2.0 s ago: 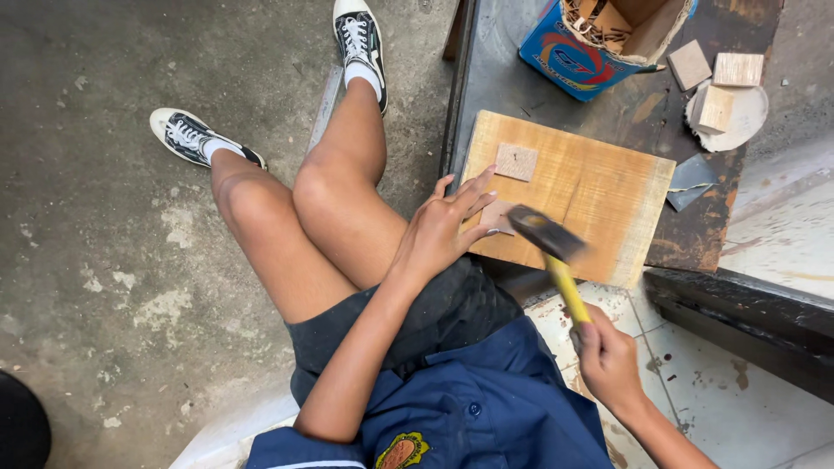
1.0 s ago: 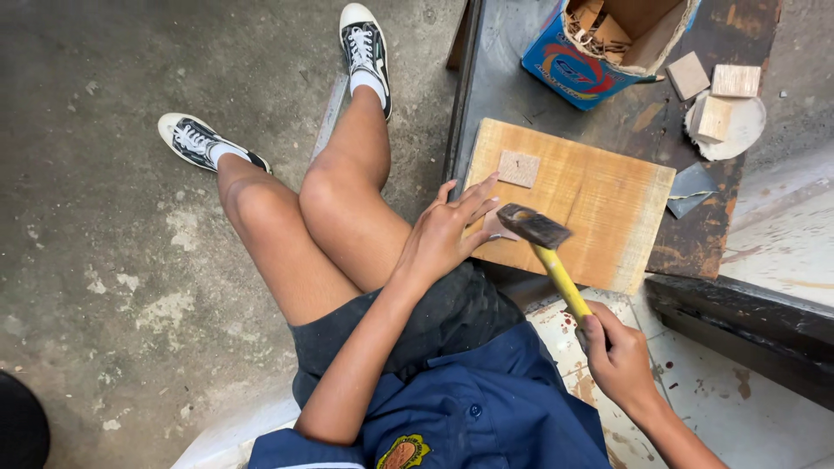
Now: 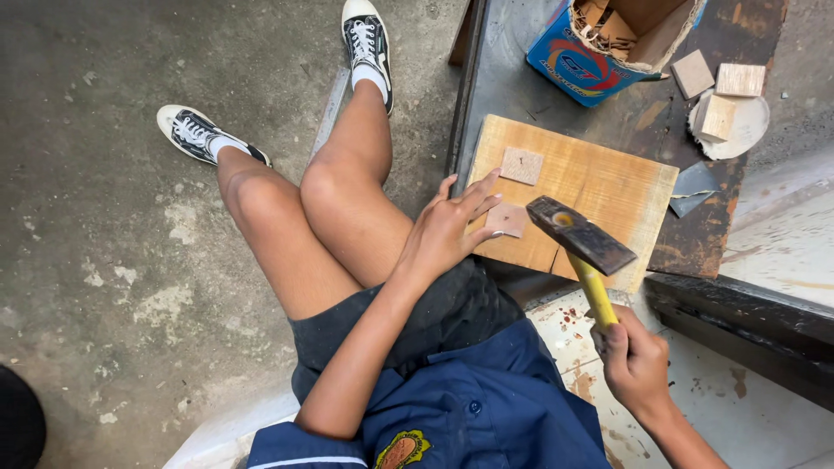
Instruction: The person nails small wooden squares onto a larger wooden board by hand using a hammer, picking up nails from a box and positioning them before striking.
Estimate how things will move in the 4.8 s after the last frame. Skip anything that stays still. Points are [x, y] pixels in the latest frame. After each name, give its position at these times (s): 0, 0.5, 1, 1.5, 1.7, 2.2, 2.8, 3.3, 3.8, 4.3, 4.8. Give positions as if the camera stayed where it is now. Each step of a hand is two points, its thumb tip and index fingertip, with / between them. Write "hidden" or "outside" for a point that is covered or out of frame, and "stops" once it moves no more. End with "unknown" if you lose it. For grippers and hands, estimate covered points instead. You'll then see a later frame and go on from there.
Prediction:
hammer with yellow handle: [593, 284] [593, 287] [555, 270] [577, 277] [573, 276] [553, 271] [564, 285] [552, 279] [578, 277] [565, 279] [579, 279]
right hand: [617, 324]/[593, 324] [608, 329]/[589, 339] [584, 311]/[568, 305] [600, 320]/[580, 327] [604, 318]/[583, 330] [587, 311]/[578, 329] [595, 320]/[575, 322] [591, 314]/[578, 319] [621, 313]/[600, 325] [603, 318]/[589, 334] [611, 307]/[596, 329]

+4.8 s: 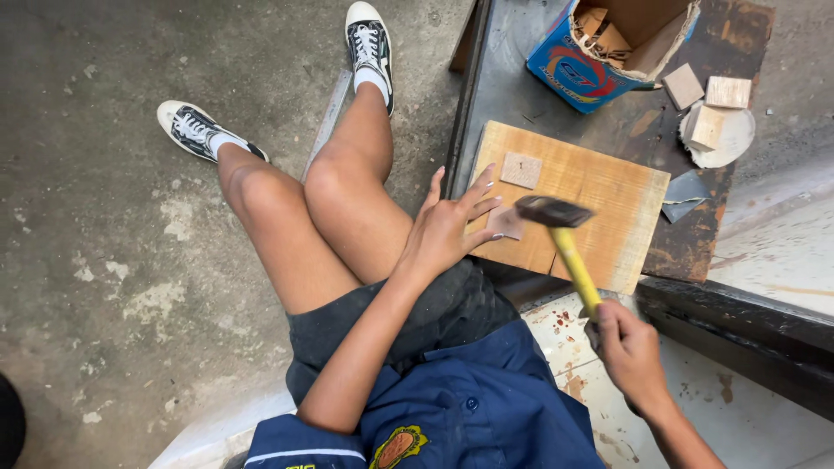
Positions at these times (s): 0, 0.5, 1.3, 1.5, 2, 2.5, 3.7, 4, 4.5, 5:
hammer with yellow handle: [575, 264] [718, 217] [722, 205] stops
large wooden board: [564, 207] [557, 207] [553, 211] [560, 219] [581, 286] [584, 255] [588, 207] [579, 205] [527, 197] [518, 199]
left hand: [496, 237]/[493, 167] [488, 199]/[448, 146] [478, 194]/[467, 171] [472, 192]/[463, 166] [463, 230]/[473, 223] [467, 237]/[481, 221] [459, 196]/[443, 166] [466, 190]/[456, 165] [451, 181]/[433, 165] [448, 178]/[428, 156]
right hand: [601, 308]/[587, 330] [699, 258]/[704, 272] [606, 261]/[622, 269] [617, 275]/[615, 272] [678, 292]/[679, 269] [648, 244]/[659, 217] [622, 248]/[647, 223] [608, 236]/[623, 231] [595, 240]/[620, 195] [679, 178]/[688, 164]

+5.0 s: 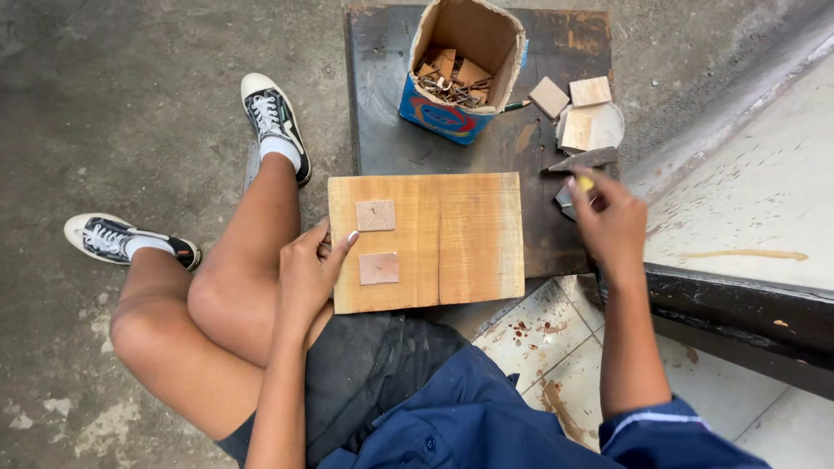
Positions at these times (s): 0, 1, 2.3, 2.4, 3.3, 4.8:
large wooden board: [426, 241] [419, 235] [426, 221] [426, 221] [422, 224] [421, 227]
small wooden square: [549, 96] [535, 193] [476, 207] stops
left hand: [353, 239]/[331, 220] [337, 226]/[323, 207] [473, 224]/[482, 199] [473, 223]/[484, 197] [472, 225]/[485, 201] [467, 217]/[469, 185]
right hand: [565, 186]/[570, 171] [535, 211]/[546, 181] [505, 226]/[508, 211] [507, 227]/[507, 212] [499, 230]/[493, 216] [501, 226]/[492, 219]

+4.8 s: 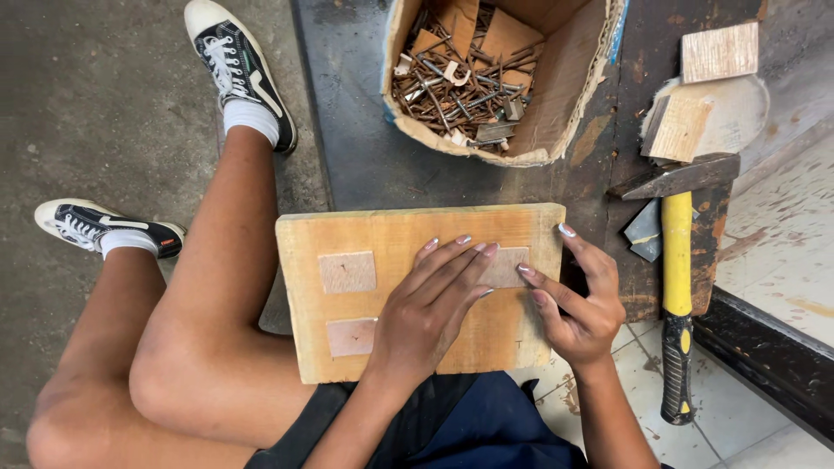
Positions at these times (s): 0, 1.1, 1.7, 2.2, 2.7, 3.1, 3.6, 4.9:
small metal nail: hidden [417, 186] [515, 254] [508, 278] [498, 272] [510, 274] [507, 261] [500, 275]
left hand: [490, 288]/[494, 251] [486, 291]/[466, 253] [488, 296]/[467, 257] [485, 293]/[468, 257] [484, 295]/[467, 259] [484, 298]/[468, 259] [484, 294]/[470, 261] [486, 291]/[474, 256]
right hand: [539, 286]/[527, 270] [434, 188]/[428, 183] [529, 258]/[523, 251] [523, 288]/[513, 276] [516, 285]/[503, 268] [521, 281]/[511, 255] [530, 277]/[519, 258] [514, 272]/[510, 271]

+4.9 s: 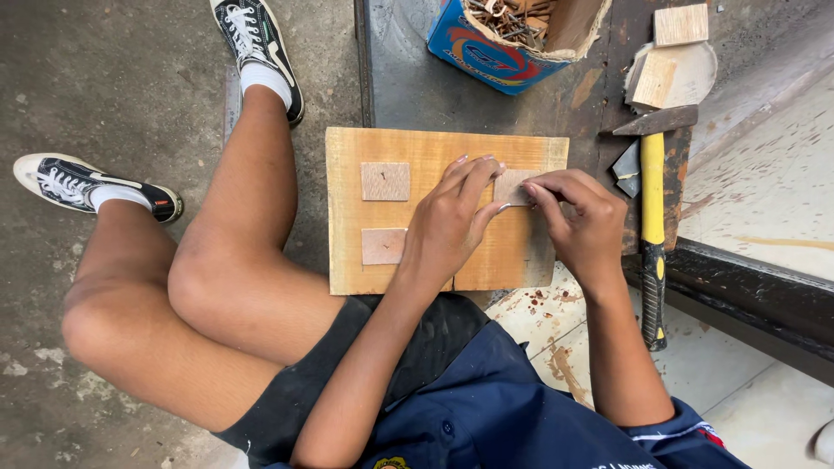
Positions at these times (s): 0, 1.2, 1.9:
left hand: [506, 204]/[499, 167] [507, 205]/[504, 165] [517, 194]/[515, 188]

